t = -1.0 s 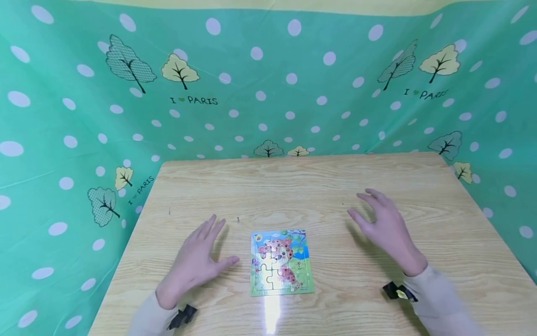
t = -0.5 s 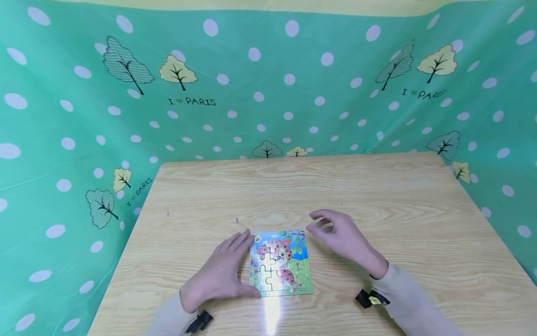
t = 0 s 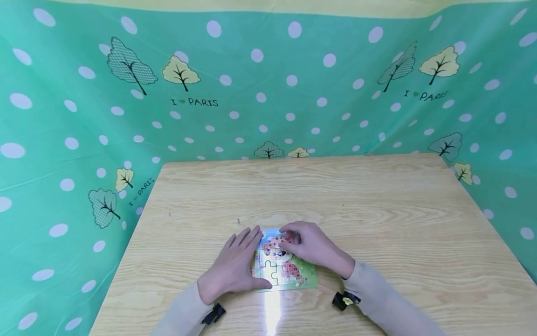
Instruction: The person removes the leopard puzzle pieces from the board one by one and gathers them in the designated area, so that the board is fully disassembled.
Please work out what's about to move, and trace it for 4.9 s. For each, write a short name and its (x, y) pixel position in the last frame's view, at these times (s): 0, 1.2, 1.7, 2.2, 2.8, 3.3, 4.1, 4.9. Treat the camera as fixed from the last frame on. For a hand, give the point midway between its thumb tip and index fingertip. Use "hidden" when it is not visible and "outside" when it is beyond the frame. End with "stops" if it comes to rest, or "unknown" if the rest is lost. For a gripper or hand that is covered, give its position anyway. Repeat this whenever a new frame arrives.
leopard puzzle board: (285, 259) (290, 245) stops
puzzle piece with sun and leopard ear: (267, 241) (272, 229) (272, 227) (279, 226) (297, 220) (320, 210) (357, 199) (353, 199)
left hand: (263, 259) (269, 246) (269, 245) (272, 251) unknown
right hand: (276, 241) (269, 236) (271, 225) (282, 220) (299, 212) (324, 202) (362, 193) (359, 194)

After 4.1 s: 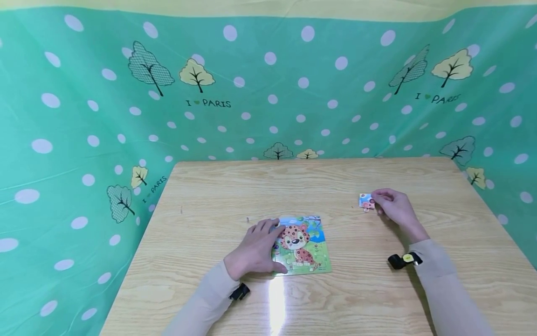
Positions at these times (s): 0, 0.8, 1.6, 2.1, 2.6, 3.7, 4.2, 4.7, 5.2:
right hand: (371, 195) (369, 196) (332, 209) (298, 227) (292, 234) (294, 229) (297, 222) stops

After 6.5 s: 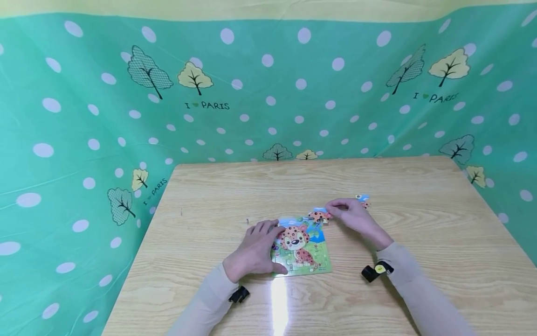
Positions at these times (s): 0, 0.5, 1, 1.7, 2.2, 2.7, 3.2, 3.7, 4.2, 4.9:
puzzle piece with leopard forehead: (319, 216) (337, 208) (359, 200) (383, 199) (379, 200) stops
right hand: (325, 208) (344, 202) (366, 192) (390, 191) (389, 192) (387, 190) (353, 201) (324, 217) (309, 232) (307, 235)

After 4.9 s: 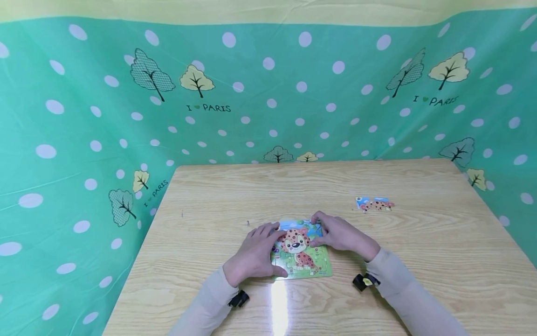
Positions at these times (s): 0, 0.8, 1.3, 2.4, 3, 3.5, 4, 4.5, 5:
puzzle piece with sky and leaves: (315, 231) (316, 231) (315, 231) (315, 231) (315, 231) (315, 230) (316, 228) (320, 224) (333, 217)
right hand: (308, 236) (308, 236) (309, 237) (307, 239) (307, 239) (310, 234) (314, 222) (319, 216) (333, 209)

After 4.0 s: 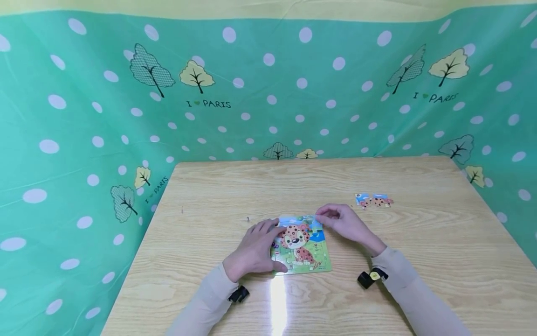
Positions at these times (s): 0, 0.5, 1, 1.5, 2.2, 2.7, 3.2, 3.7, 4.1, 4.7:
puzzle piece with sky and leaves: (315, 224) (319, 220) (332, 213) (346, 207) (379, 200) (403, 200) stops
right hand: (314, 219) (319, 213) (333, 206) (344, 198) (381, 191) (407, 192) (408, 196) (389, 192) (352, 203) (308, 227)

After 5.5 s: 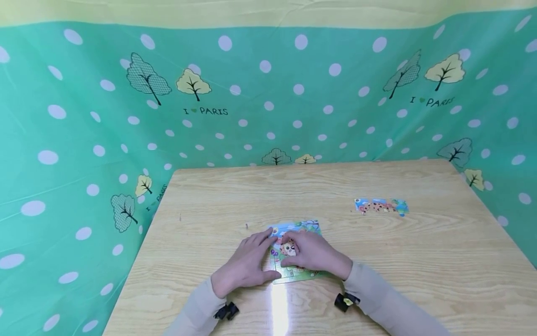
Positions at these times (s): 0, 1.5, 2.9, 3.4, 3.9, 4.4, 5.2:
puzzle piece with leopard cheek: (283, 250) (281, 248) (301, 239) (315, 234) (329, 231) (344, 229) (365, 224)
right hand: (277, 256) (280, 250) (303, 235) (317, 230) (330, 225) (346, 221) (367, 215)

